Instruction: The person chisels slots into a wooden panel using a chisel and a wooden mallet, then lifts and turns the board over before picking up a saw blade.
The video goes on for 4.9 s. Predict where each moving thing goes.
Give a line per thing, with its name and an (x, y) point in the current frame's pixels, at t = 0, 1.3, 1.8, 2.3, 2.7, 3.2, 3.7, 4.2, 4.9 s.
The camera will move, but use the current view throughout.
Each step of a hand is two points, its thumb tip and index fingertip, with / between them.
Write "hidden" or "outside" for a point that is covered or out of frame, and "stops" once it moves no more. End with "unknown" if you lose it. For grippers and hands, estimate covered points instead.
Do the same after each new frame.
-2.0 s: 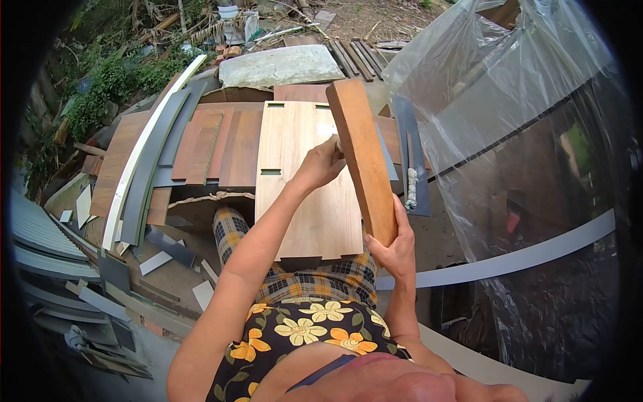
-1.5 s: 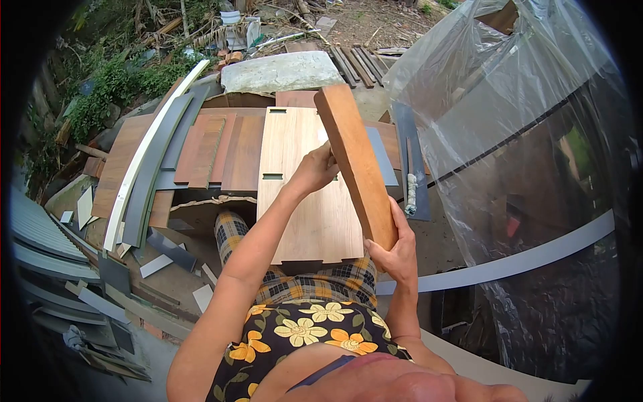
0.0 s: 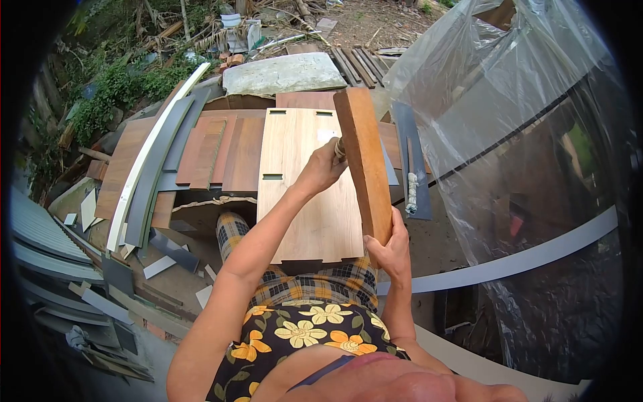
wooden-handled chisel: (339, 151) (333, 150) (334, 161) (341, 157) (347, 158) (349, 150) (343, 151) (298, 131) (297, 135)
long wooden block mallet: (367, 166) (363, 164) (357, 165) (368, 164) (371, 163) (375, 163) (372, 169) (354, 193) (345, 203)
left hand: (348, 161)/(342, 152) (340, 162)/(339, 150) (345, 165)/(345, 153) (347, 167)/(349, 154) (353, 168)/(354, 158) (356, 158)/(360, 145) (347, 164)/(349, 152) (308, 143)/(302, 128) (308, 143)/(299, 131)
right hand: (367, 237)/(382, 202) (367, 237)/(390, 193) (365, 236)/(385, 193) (374, 237)/(395, 193) (375, 237)/(398, 194) (377, 228)/(400, 190) (373, 234)/(394, 196) (361, 241)/(377, 211) (352, 248)/(367, 219)

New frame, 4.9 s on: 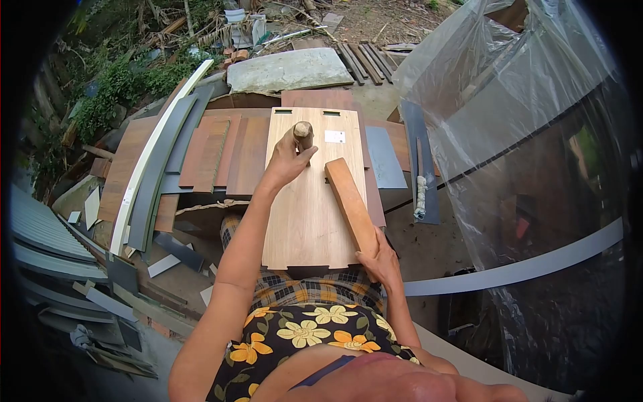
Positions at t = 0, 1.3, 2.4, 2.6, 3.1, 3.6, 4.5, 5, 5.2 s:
wooden-handled chisel: (303, 139) (297, 139) (294, 134) (291, 134) (290, 139) (289, 142) (284, 144) stops
left hand: (315, 148)/(305, 134) (308, 146)/(300, 132) (304, 141)/(298, 132) (303, 141)/(297, 134) (303, 146)/(297, 137) (301, 148)/(295, 137) (298, 152)/(290, 141) stops

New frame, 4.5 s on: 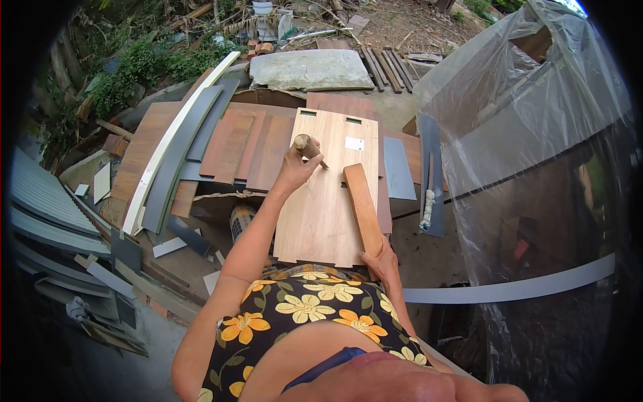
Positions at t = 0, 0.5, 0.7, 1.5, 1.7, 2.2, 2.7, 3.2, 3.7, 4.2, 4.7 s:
wooden-handled chisel: (309, 149) (307, 149) (308, 149) (308, 151) (308, 151) (308, 152) (305, 150) (296, 140) (295, 138) (284, 153) (289, 157)
left hand: (321, 157)/(315, 146) (320, 157)/(314, 146) (320, 157)/(314, 146) (319, 159)/(314, 148) (319, 160)/(315, 148) (320, 160)/(314, 149) (316, 157)/(311, 148) (307, 146)/(301, 136) (307, 142)/(300, 133) (298, 157)/(290, 150) (300, 163)/(291, 156)

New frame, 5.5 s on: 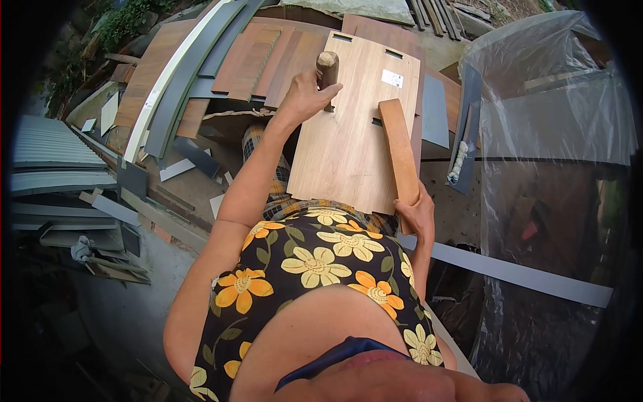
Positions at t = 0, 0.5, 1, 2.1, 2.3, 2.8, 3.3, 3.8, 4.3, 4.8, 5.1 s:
wooden-handled chisel: (328, 76) (330, 80) (324, 78) (314, 77) (313, 79) (325, 79) (331, 85) (332, 84) (376, 76) (406, 99) (407, 104)
long wooden block mallet: (401, 159) (369, 107) (362, 113) (350, 102) (345, 104) (359, 99) (360, 108) (369, 116) (446, 128) (450, 129) (453, 131)
left hand: (338, 85)/(324, 79) (345, 89)/(336, 80) (340, 85)/(333, 75) (325, 77)/(321, 70) (321, 78)/(320, 71) (334, 81)/(331, 74) (344, 84)/(341, 76) (345, 90)/(342, 82) (392, 91)/(378, 79) (416, 115)/(404, 99) (416, 118)/(406, 103)
right hand: (398, 201)/(413, 176) (380, 189)/(404, 132) (371, 190)/(390, 134) (361, 187)/(379, 124) (359, 183)/(377, 124) (367, 188)/(386, 127) (370, 187)/(387, 130) (374, 196)/(393, 141) (412, 206)/(443, 166) unknown

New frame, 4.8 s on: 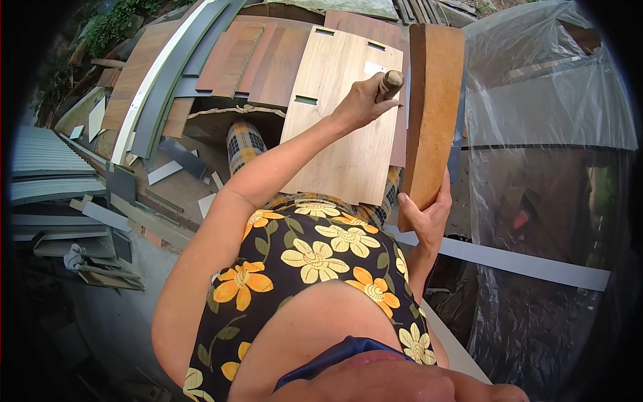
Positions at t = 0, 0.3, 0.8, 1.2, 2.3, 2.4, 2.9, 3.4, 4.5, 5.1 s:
wooden-handled chisel: (388, 87) (389, 93) (382, 93) (385, 84) (376, 91) (379, 92) (377, 91) (377, 71) (327, 6) (338, 8)
long wooden block mallet: (433, 114) (436, 115) (404, 119) (429, 114) (400, 119) (403, 118) (399, 118) (428, 119) (396, 108) (384, 12)
left hand: (398, 103)/(386, 88) (398, 107)/(388, 92) (401, 103)/(400, 93) (393, 98)/(383, 83) (388, 98)/(389, 86) (389, 99)/(389, 86) (389, 99)/(389, 84) (389, 83)/(376, 64) (339, 14)/(328, 3) (345, 18)/(339, 3)

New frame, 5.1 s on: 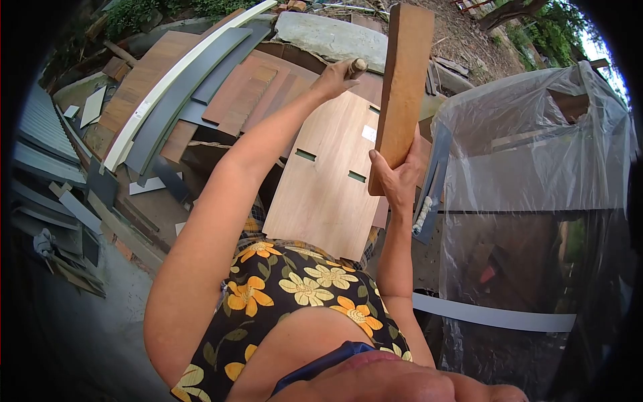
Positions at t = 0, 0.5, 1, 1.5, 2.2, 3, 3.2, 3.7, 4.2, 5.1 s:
wooden-handled chisel: (354, 70) (347, 81) (343, 66) (343, 69) (343, 61) (350, 70) (345, 71) (369, 65) (388, 86) (388, 86)
long wooden block mallet: (402, 95) (367, 118) (377, 116) (371, 101) (372, 116) (376, 135) (383, 166) (371, 187) (367, 185) (411, 121)
left hand: (358, 82)/(356, 65) (356, 89)/(360, 82) (345, 80)/(347, 61) (346, 80)/(346, 67) (348, 77)/(348, 62) (352, 80)/(347, 66) (349, 81)/(343, 67) (380, 77)/(370, 66) (395, 97)/(389, 82) (393, 100)/(392, 88)
right hand: (373, 154)/(410, 117) (355, 166)/(377, 133) (360, 164)/(382, 133) (355, 152)/(380, 118) (358, 165)/(381, 133) (356, 179)/(374, 155) (364, 202)/(380, 184) (356, 220)/(374, 199) (352, 220)/(374, 198) (396, 154)/(413, 133)

